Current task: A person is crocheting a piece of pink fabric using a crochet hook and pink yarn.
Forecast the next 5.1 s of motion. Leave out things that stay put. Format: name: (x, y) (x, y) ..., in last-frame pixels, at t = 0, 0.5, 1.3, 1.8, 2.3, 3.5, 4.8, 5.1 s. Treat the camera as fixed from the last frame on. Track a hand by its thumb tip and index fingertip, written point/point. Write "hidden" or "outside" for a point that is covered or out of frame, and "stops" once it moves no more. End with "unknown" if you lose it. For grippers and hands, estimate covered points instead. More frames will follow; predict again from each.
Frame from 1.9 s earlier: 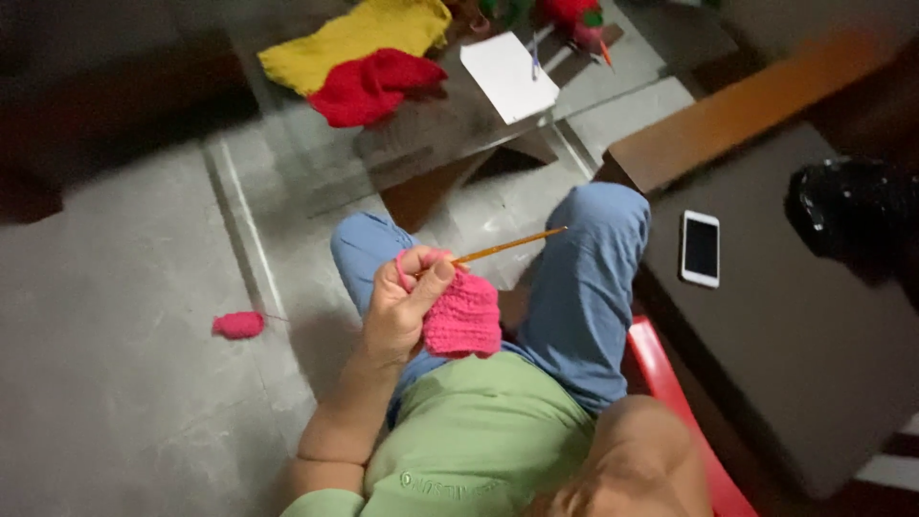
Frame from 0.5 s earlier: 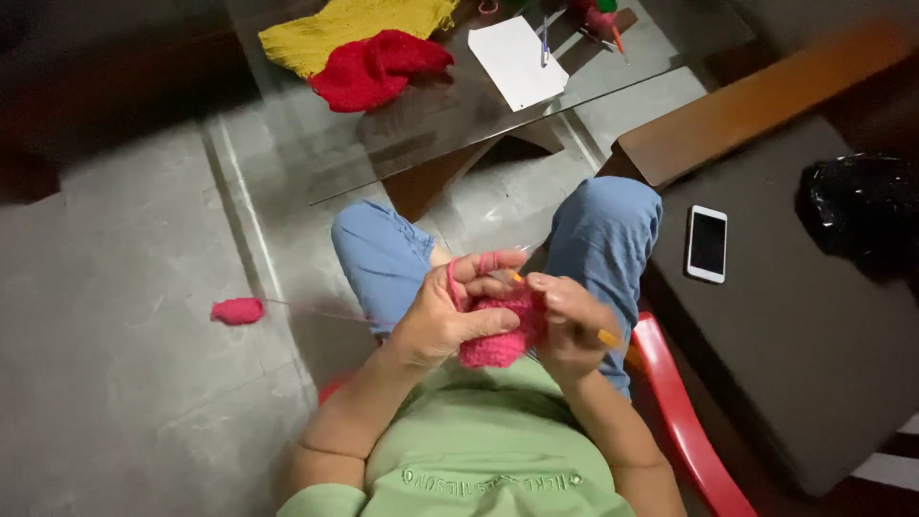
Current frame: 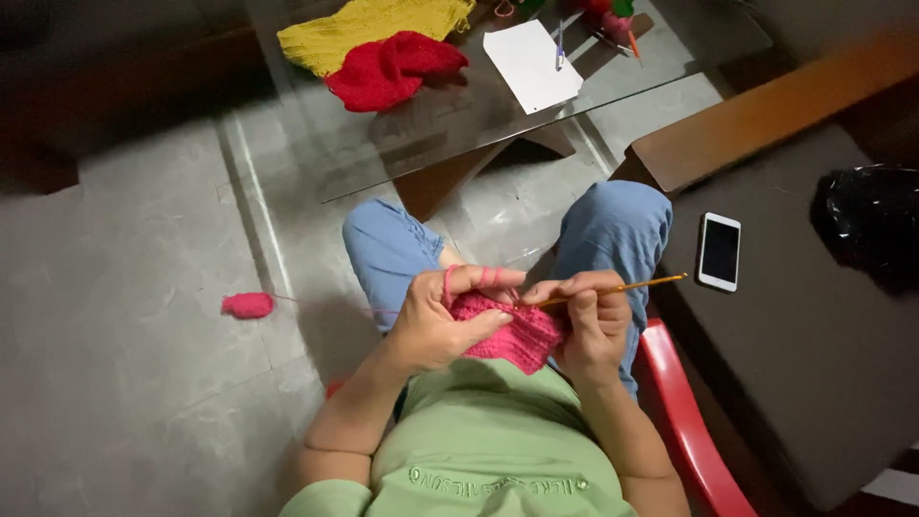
pink crocheted fabric piece: (514, 335) (515, 335) (494, 298) (504, 321) (510, 327) (504, 339) (500, 329) (505, 342)
orange crochet hook: (600, 290) (604, 303) (536, 328) (580, 348) (578, 319) (602, 349) (543, 316) (561, 323)
left hand: (512, 319)/(516, 278) (507, 317)/(519, 279) (511, 286)/(509, 252) (503, 302)/(501, 279) (513, 308)/(505, 247) (507, 326)/(493, 226) (518, 311)/(496, 228) (511, 315)/(489, 218)
right hand: (591, 289)/(569, 285) (581, 301)/(562, 297) (522, 292)/(511, 295) (554, 342)/(536, 317) (549, 310)/(542, 303) (611, 356)/(584, 339) (523, 314)/(523, 311) (560, 332)/(549, 315)

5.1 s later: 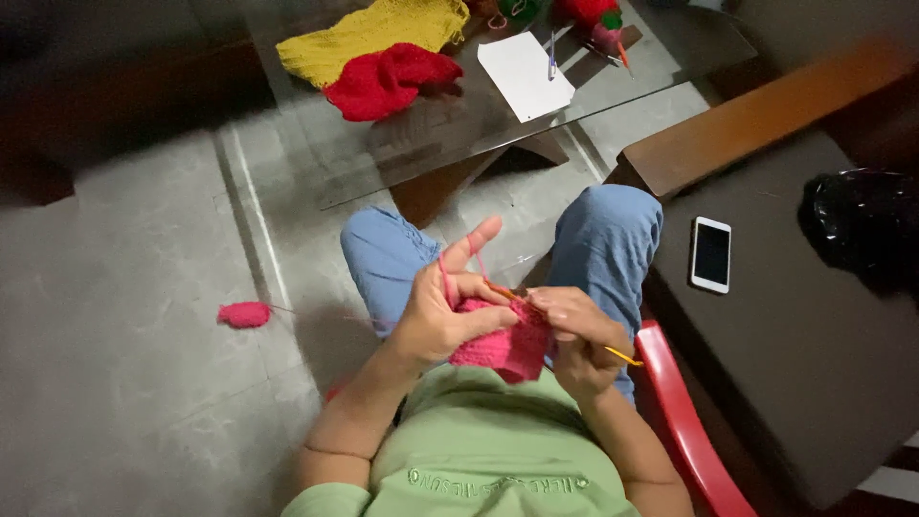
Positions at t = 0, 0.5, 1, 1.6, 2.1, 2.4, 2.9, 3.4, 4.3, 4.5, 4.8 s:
pink crocheted fabric piece: (505, 342) (476, 368) (469, 366) (508, 334) (537, 375) (540, 378) (525, 327) (523, 337) (518, 344) (523, 336) (496, 308)
orange crochet hook: (560, 322) (599, 339) (593, 345) (555, 311) (592, 318) (593, 322) (566, 317) (601, 303) (613, 314) (613, 328) (549, 345)
left hand: (510, 316)/(488, 221) (494, 340)/(520, 271) (487, 327)/(522, 283) (521, 314)/(512, 251) (501, 299)/(485, 233) (470, 359)/(482, 277) (542, 338)/(502, 228) (524, 330)/(507, 239) (515, 327)/(518, 256) (512, 325)/(517, 258) (514, 302)/(502, 245)
right hand: (559, 331)/(548, 314) (616, 343)/(588, 335) (601, 353)/(582, 344) (564, 311)/(544, 306) (606, 309)/(586, 313) (608, 314)/(584, 319) (557, 335)/(552, 335) (634, 302)/(607, 297) (631, 314)/(606, 314) (620, 334)/(597, 331) (533, 331)/(534, 331)

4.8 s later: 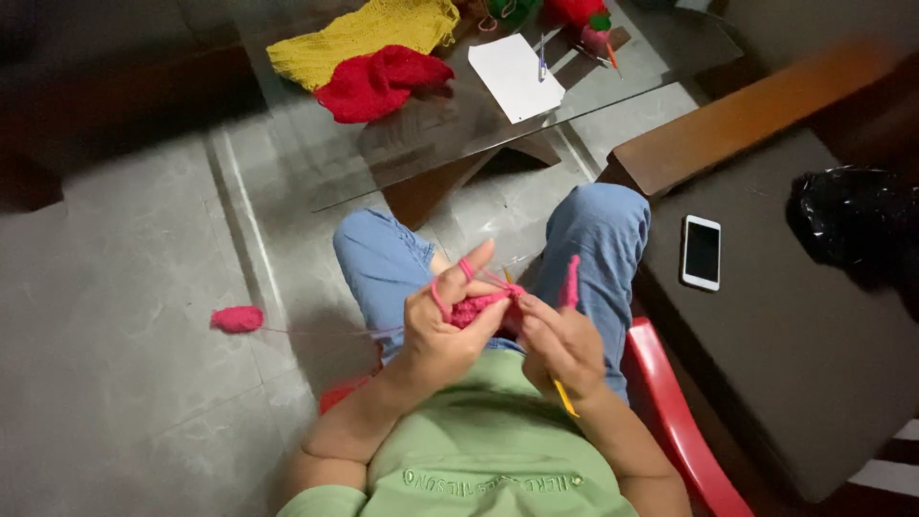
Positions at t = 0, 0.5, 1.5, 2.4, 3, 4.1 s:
pink crocheted fabric piece: (488, 309) (505, 347) (494, 336) (494, 356) (526, 375) (478, 361)
orange crochet hook: (541, 345) (593, 363) (539, 338) (603, 335) (588, 318) (589, 341)
left hand: (506, 302)/(493, 246) (503, 329)/(503, 253) (517, 325)/(505, 254) (502, 324)/(509, 282) (459, 351)/(489, 293) (493, 343)/(504, 259)
right hand: (526, 331)/(526, 331) (601, 373)/(573, 342) (525, 334)/(521, 331) (625, 347)/(596, 334) (608, 312)/(582, 313) (597, 350)/(582, 335)

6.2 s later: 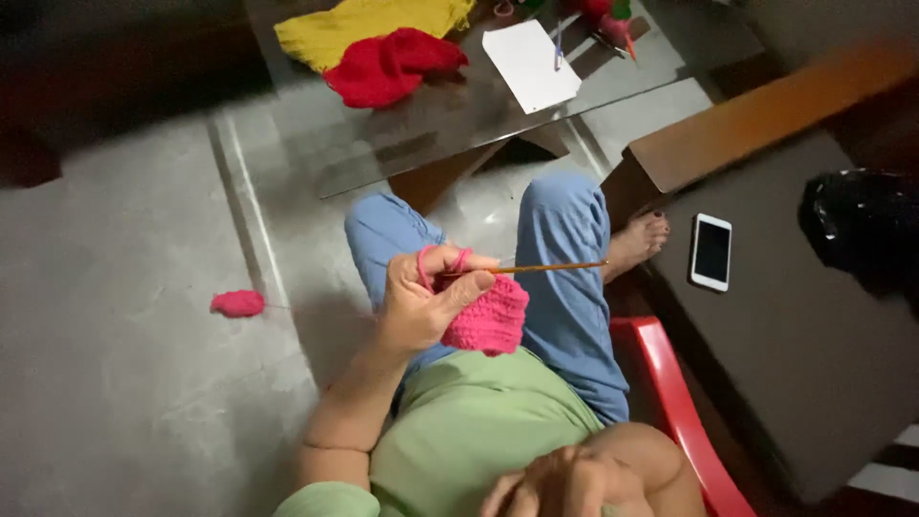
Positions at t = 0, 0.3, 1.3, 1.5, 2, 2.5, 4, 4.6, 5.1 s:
pink crocheted fabric piece: (487, 316) (491, 318) (487, 314) (483, 315) (479, 315) (498, 312) (508, 323) (496, 307) (489, 318)
orange crochet hook: (528, 269) (532, 270) (526, 268) (520, 268) (517, 269) (551, 278) (585, 276) (545, 321) (532, 313)
left hand: (492, 276)/(492, 264) (497, 279)/(497, 268) (487, 277)/(487, 264) (489, 276)/(487, 262) (488, 278)/(485, 265) (504, 295)/(467, 205) (510, 313)/(500, 236) (497, 294)/(499, 237) (509, 315)/(498, 235)

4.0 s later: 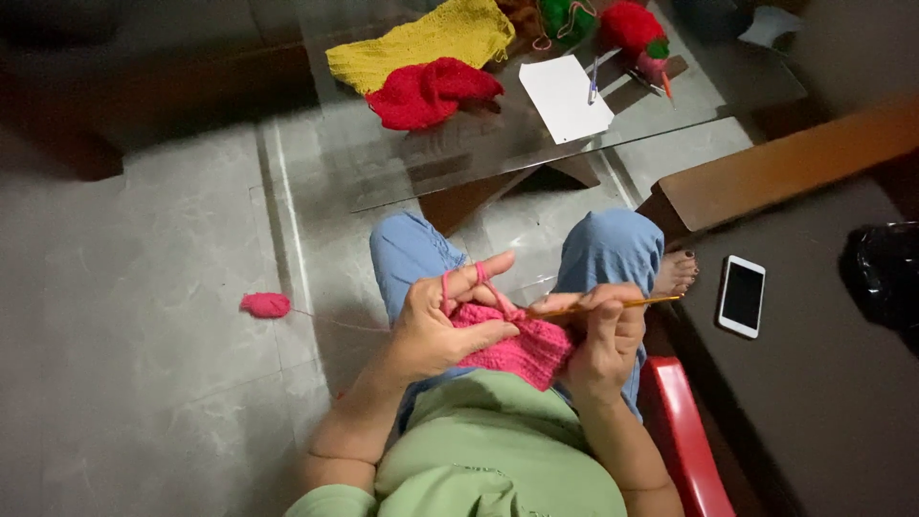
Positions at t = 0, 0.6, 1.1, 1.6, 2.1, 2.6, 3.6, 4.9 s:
pink crocheted fabric piece: (517, 346) (506, 329) (499, 339) (521, 363) (508, 346) (511, 354) (500, 364) (472, 385)
orange crochet hook: (597, 306) (553, 346) (542, 339) (609, 346) (552, 336) (583, 341) (549, 330) (572, 320)
left hand: (520, 336)/(515, 259) (509, 316)/(514, 260) (519, 338)/(515, 259) (508, 328)/(506, 307) (523, 326)/(472, 224) (515, 351)/(481, 229) (527, 331)/(508, 236) (492, 349)/(536, 292)
right hand: (621, 307)/(591, 302) (538, 358)/(539, 350) (530, 353)/(534, 344) (615, 353)/(590, 343) (538, 334)/(533, 319) (599, 356)/(575, 338) (538, 332)/(533, 324) (589, 313)/(576, 312)

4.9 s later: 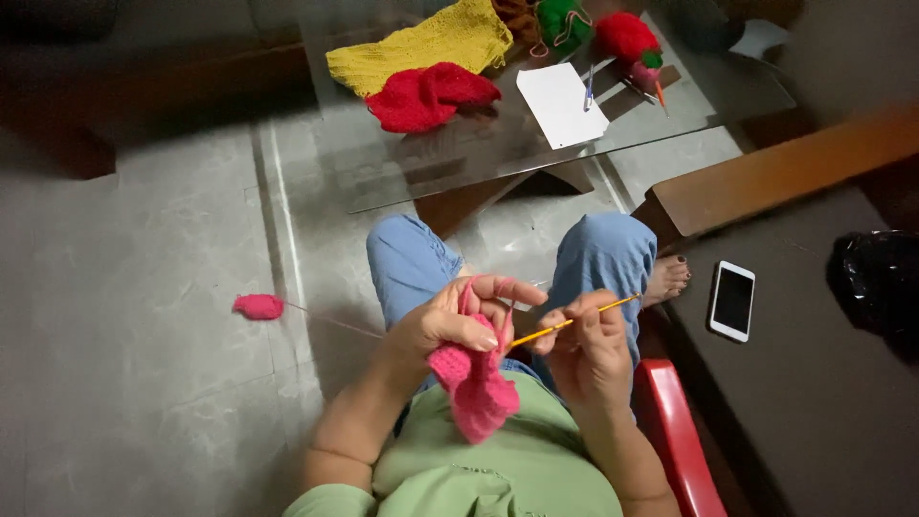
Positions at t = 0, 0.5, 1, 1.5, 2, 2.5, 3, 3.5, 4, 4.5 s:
pink crocheted fabric piece: (475, 385) (530, 355) (555, 389) (514, 335) (525, 356) (523, 356) (524, 353) (519, 336) (529, 358) (518, 351)
orange crochet hook: (573, 322) (587, 320) (594, 334) (564, 344) (588, 325) (601, 332) (597, 346) (549, 361) (608, 376) (573, 357)
left hand: (496, 348)/(539, 293) (535, 329)/(484, 218) (481, 319)/(477, 325) (532, 327)/(499, 232) (523, 350)/(525, 258) (516, 338)/(527, 265) (510, 330)/(525, 267) (528, 328)/(519, 262) (509, 329)/(510, 330) (534, 336)/(484, 227)
right hand: (591, 315)/(577, 314) (583, 311)/(565, 311) (610, 315)/(593, 322) (563, 339)/(567, 323) (612, 324)/(590, 320) (627, 333)/(604, 327) (603, 346)/(589, 340) (549, 353)/(544, 356) (625, 397)/(618, 373) (577, 367)/(566, 350)

